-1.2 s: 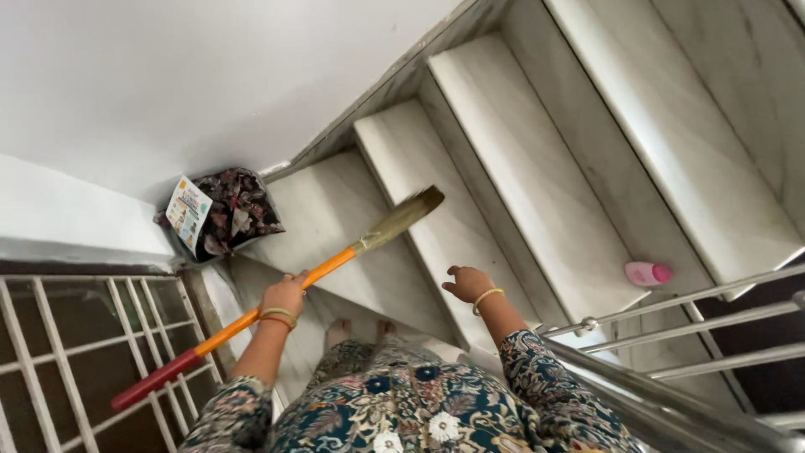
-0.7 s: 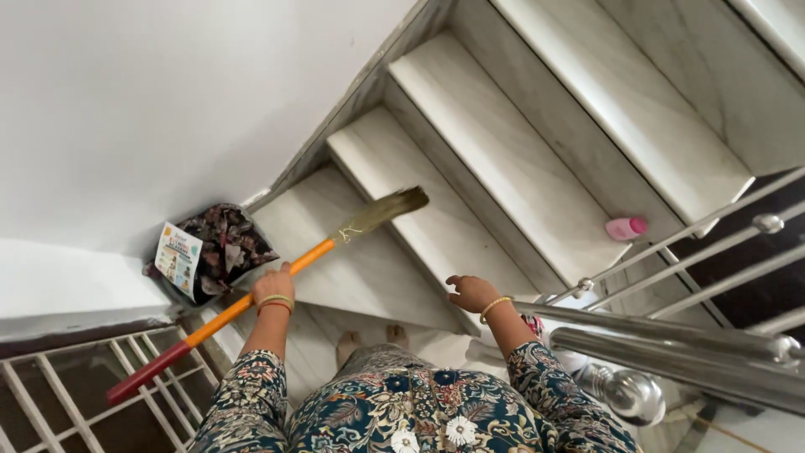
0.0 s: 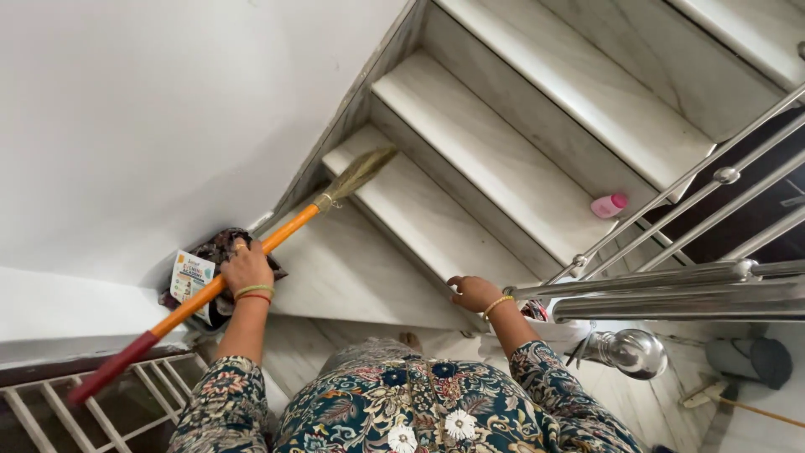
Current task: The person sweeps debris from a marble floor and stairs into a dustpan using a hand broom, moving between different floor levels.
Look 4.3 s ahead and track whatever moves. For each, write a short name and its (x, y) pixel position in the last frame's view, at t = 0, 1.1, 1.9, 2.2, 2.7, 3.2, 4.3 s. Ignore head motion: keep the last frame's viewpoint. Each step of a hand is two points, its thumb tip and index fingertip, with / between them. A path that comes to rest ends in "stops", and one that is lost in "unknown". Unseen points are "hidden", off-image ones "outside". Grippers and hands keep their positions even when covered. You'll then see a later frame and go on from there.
grass broom with orange handle: (270, 242) (346, 291) (336, 231) (362, 169) (437, 64) outside outside
left hand: (256, 253)/(256, 250) (333, 298)/(334, 292) (322, 250)/(320, 232) (348, 185)/(346, 166) (433, 80)/(421, 63) outside outside
right hand: (454, 298)/(450, 283) (460, 317)/(454, 303) (460, 303)/(455, 288) (462, 236)/(461, 224) (530, 139)/(527, 130) outside unknown

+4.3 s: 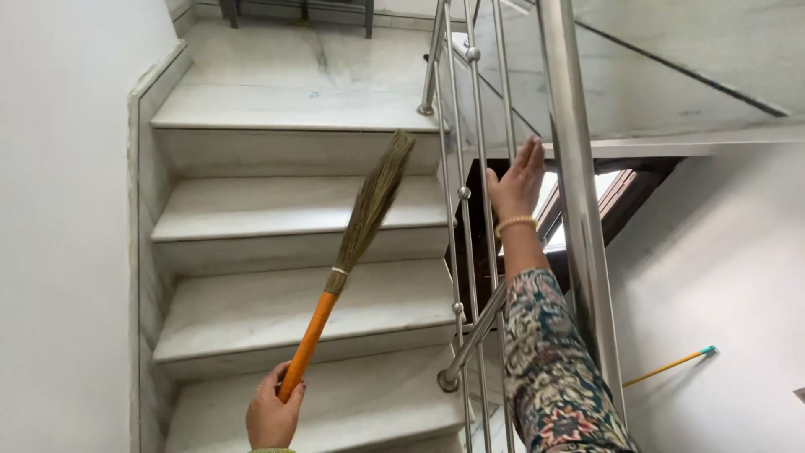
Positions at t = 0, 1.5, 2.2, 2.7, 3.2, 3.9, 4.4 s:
grass broom with orange handle: (296, 371) (302, 63) outside outside outside outside outside
left hand: (302, 382)/(289, 364) (310, 67)/(296, 60) outside outside outside outside outside
right hand: (487, 166)/(532, 137) outside outside outside outside outside outside

